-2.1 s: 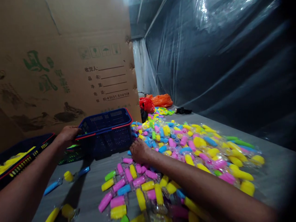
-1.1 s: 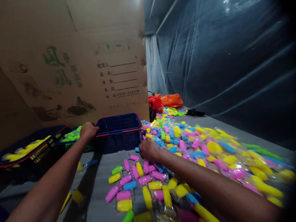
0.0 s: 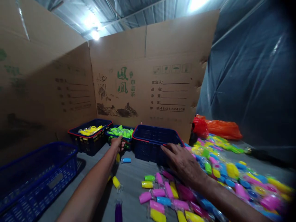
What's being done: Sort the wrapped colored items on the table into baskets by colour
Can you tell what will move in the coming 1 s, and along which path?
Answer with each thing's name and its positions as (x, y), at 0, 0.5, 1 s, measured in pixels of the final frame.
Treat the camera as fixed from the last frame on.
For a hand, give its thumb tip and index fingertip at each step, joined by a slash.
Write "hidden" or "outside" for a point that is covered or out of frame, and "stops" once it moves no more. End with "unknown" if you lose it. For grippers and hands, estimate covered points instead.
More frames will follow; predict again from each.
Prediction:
left hand: (122, 136)/(123, 140) (119, 135)/(121, 138) (115, 139)/(115, 141)
right hand: (170, 158)/(161, 148) (174, 149)/(162, 138) (174, 148)/(163, 136)

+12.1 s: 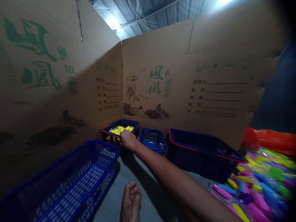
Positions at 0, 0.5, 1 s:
left hand: (139, 188)/(136, 183) (104, 178)/(111, 172) (83, 176)/(104, 175)

